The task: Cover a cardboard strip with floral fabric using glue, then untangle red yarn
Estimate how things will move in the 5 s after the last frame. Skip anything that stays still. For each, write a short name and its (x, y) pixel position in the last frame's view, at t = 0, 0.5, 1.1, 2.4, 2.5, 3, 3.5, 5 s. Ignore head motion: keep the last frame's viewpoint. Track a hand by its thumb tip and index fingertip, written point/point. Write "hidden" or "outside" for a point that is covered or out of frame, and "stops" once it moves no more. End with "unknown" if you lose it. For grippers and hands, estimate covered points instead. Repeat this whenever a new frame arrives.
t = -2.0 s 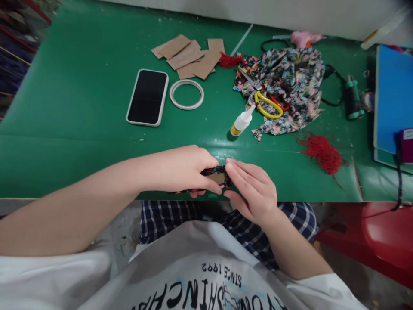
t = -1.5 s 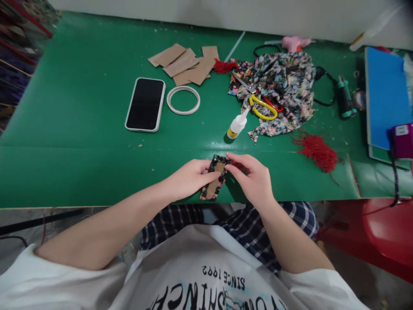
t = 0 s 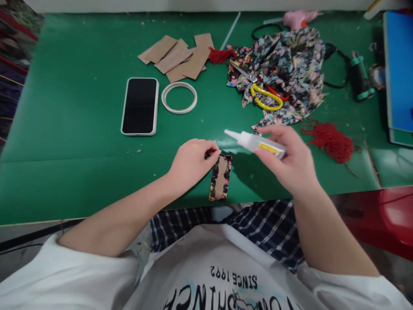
white glue bottle with yellow label: (259, 145) (244, 153) (232, 144) (283, 132) (282, 123) (259, 133) stops
left hand: (218, 152)/(218, 155) (220, 190)/(225, 178) (221, 185)/(223, 181) (221, 185)/(224, 179) (221, 184)/(224, 178) (223, 183)/(211, 143) (226, 188)/(215, 146) (225, 187)/(224, 166)
right hand: (255, 151)/(258, 130) (231, 155)/(238, 148) (218, 145)/(234, 148) (296, 123)/(285, 124) (297, 126)/(291, 121) (247, 144)/(255, 126) (226, 170)/(230, 150) (226, 168)/(221, 157)

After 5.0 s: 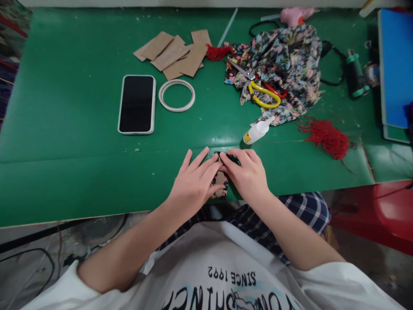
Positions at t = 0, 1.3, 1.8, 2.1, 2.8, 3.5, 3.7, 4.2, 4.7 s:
cardboard strip wrapped in floral fabric: (220, 176) (224, 179) (225, 179) (224, 178) (229, 182) (233, 176) (234, 155) (224, 124) (249, 122)
left hand: (225, 185)/(222, 164) (222, 183)/(212, 163) (221, 181)/(215, 154) (222, 179)/(220, 154) (212, 168)/(214, 154) (219, 151)/(220, 155) (219, 128)/(221, 134) (192, 99)/(196, 103) (211, 119)/(203, 124)
right hand: (225, 165)/(219, 155) (227, 170)/(220, 155) (229, 169)/(224, 155) (229, 170)/(223, 157) (228, 189)/(240, 162) (240, 192)/(240, 204) (243, 175)/(243, 188) (246, 142)/(257, 161) (281, 110)/(274, 129)

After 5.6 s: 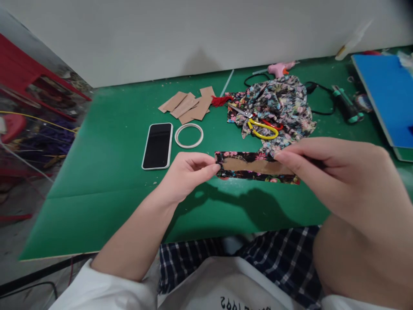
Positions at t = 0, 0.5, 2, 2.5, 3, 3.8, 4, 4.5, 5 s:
cardboard strip wrapped in floral fabric: (255, 167) (258, 172) (242, 168) (246, 169) (246, 163) (254, 164) (254, 156) (251, 135) (253, 134)
left hand: (223, 167)/(219, 171) (224, 170)/(218, 177) (203, 149)/(222, 160) (210, 157)/(222, 157) (206, 152)/(221, 150) (225, 163)/(224, 150) (222, 160)/(221, 149) (215, 158)/(211, 145) (222, 168)/(220, 155)
right hand: (279, 156)/(280, 169) (285, 163)/(286, 174) (268, 158)/(268, 170) (271, 156)/(272, 168) (274, 154)/(271, 163) (273, 151)/(271, 156) (304, 129)/(288, 124) (223, 171)/(224, 173) (230, 168)/(239, 177)

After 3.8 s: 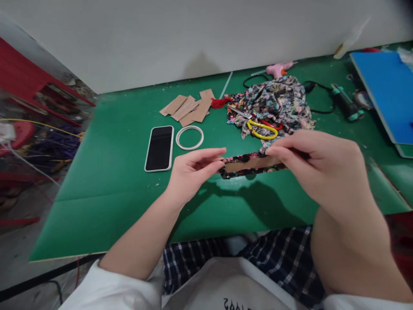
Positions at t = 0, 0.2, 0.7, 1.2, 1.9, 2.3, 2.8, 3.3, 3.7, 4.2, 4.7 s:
cardboard strip wrapped in floral fabric: (252, 164) (252, 156) (248, 136) (250, 134) (253, 135) (249, 135) (236, 136) (233, 133) (229, 136) (233, 132) (232, 133)
left hand: (224, 164)/(222, 150) (221, 161)/(220, 150) (214, 159)/(209, 146) (221, 169)/(218, 156) (223, 165)/(221, 159) (224, 165)/(221, 159) (227, 168)/(225, 168) (229, 169)/(220, 171) (229, 169)/(218, 173) (207, 156)/(224, 174) (224, 166)/(228, 181)
right hand: (270, 151)/(268, 156) (297, 129)/(283, 124) (222, 171)/(223, 173) (229, 168)/(238, 177) (233, 166)/(240, 174) (234, 165)/(235, 169) (236, 164)/(236, 169) (234, 167)/(244, 174) (232, 168)/(247, 177) (238, 167)/(252, 180) (236, 171)/(245, 183)

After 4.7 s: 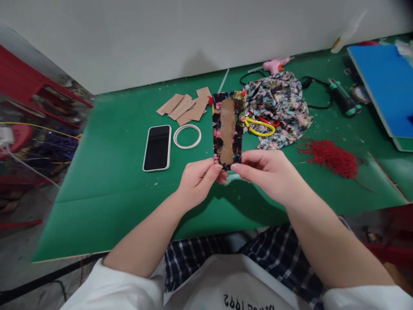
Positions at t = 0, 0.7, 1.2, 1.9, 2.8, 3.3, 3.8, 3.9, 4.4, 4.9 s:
cardboard strip wrapped in floral fabric: (228, 131) (228, 134) (233, 133) (232, 132) (233, 133) (235, 135) (236, 135) (235, 136) (236, 137) (232, 137)
left hand: (221, 164)/(225, 179) (212, 171)/(225, 185) (213, 166)/(212, 187) (219, 169)/(214, 192) (220, 168)/(216, 191) (222, 172)/(217, 194) (222, 175)/(217, 195) (223, 175)/(216, 195) (223, 174)/(216, 195) (220, 173)/(216, 193)
right hand: (232, 168)/(241, 181) (228, 168)/(242, 181) (222, 172)/(227, 178) (220, 173)/(219, 176) (220, 174)/(218, 169) (222, 179)/(223, 172) (222, 181)/(220, 171) (223, 179)/(221, 171) (225, 176)/(223, 171) (235, 158)/(231, 173)

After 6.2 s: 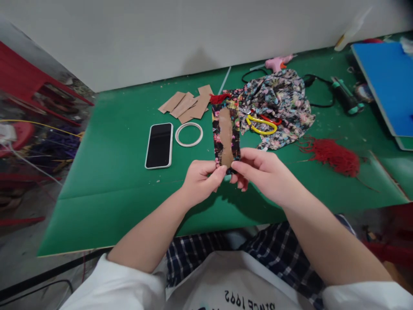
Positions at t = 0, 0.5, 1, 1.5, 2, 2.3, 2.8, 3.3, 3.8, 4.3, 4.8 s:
cardboard strip wrapped in floral fabric: (226, 138) (223, 140) (225, 141) (224, 138) (223, 141) (223, 142) (241, 148) (233, 146) (241, 159) (233, 162) (233, 158)
left hand: (226, 166)/(215, 189) (226, 163)/(215, 189) (212, 159)/(218, 186) (223, 163)/(221, 185) (227, 176)/(220, 192) (235, 176)/(222, 193) (232, 173)/(229, 192) (225, 162)/(229, 175) (231, 174)/(225, 187) (223, 156)/(221, 171) (206, 154)/(221, 156)
right hand: (231, 161)/(229, 170) (225, 168)/(227, 173) (227, 164)/(231, 174) (232, 156)/(232, 172) (225, 173)/(234, 175) (228, 163)/(238, 176) (246, 150)/(248, 151) (289, 126)/(281, 140) (267, 138)/(258, 143) (255, 148)/(250, 155) (255, 144)/(249, 151)

